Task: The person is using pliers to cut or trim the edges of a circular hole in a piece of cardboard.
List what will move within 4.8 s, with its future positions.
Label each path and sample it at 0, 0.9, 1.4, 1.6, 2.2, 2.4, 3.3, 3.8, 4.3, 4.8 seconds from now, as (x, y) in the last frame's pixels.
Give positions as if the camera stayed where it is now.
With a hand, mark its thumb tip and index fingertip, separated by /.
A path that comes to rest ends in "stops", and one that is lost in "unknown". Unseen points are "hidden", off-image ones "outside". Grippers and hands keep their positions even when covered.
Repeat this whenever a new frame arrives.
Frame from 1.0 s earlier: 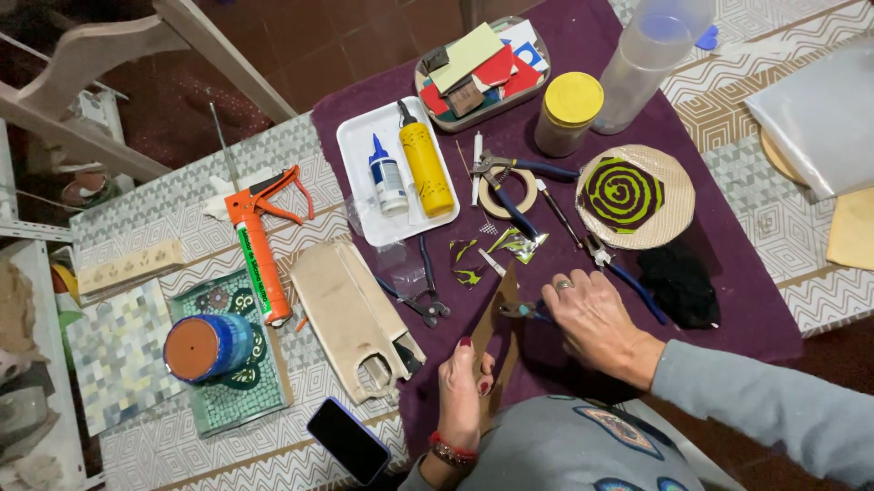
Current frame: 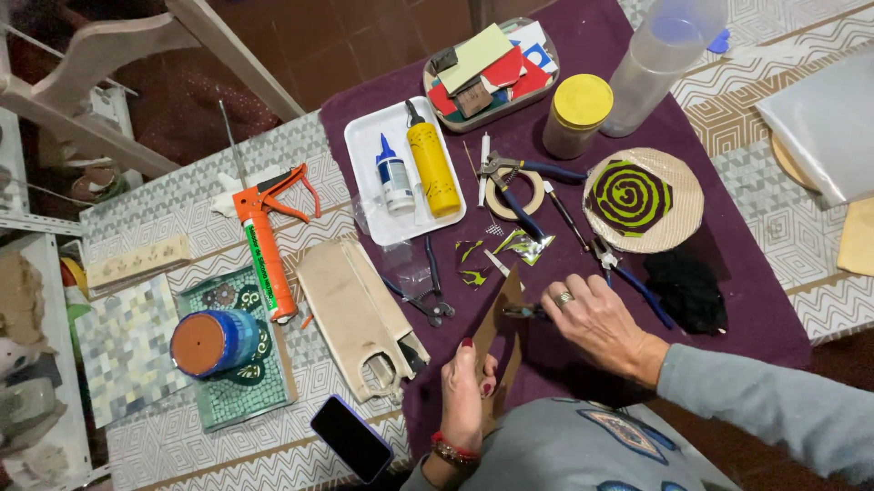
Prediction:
brown cardboard panel with oval hole: (501, 338) (503, 332) (491, 355) (487, 355) (490, 349) (492, 341) stops
blue-handled pliers with teal collars: (535, 312) (562, 327) (568, 328) (566, 327) (564, 325) (550, 321) stops
left hand: (463, 345)/(488, 371) (520, 388)/(510, 348) (565, 413)/(530, 350) (559, 413)/(524, 348) (524, 395)/(508, 346) (490, 369)/(492, 339) (496, 372)/(503, 340) (500, 372)/(504, 340) (494, 369)/(502, 336) (495, 369)/(504, 332)
right hand: (562, 301)/(555, 289) (588, 342)/(582, 316) (551, 338)/(564, 318) (559, 332)/(569, 312) (577, 340)/(578, 311) (577, 343)/(570, 305) (581, 349)/(569, 326) (579, 348)/(577, 326) (578, 341)/(568, 306) (569, 347)/(569, 319)

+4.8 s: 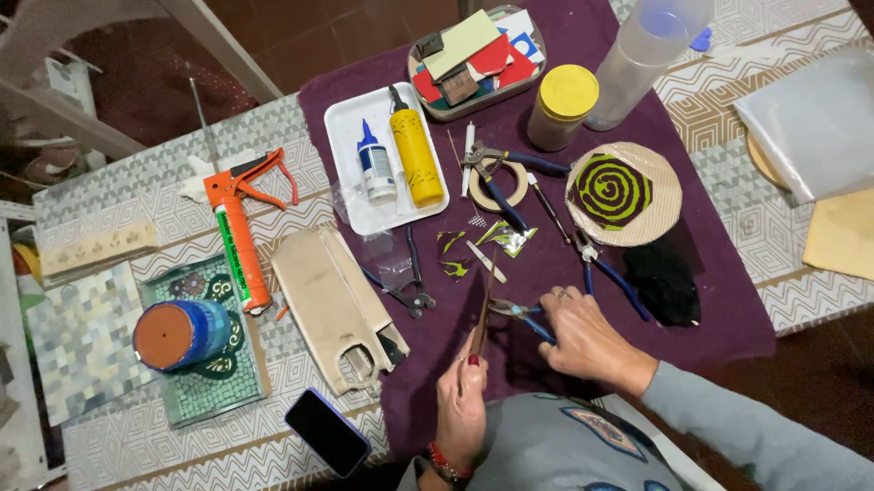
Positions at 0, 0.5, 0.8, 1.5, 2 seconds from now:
left hand: (475, 366)/(484, 329) (478, 373)/(483, 338) (477, 367)/(487, 333) (472, 368)/(484, 336) (448, 358)/(477, 378)

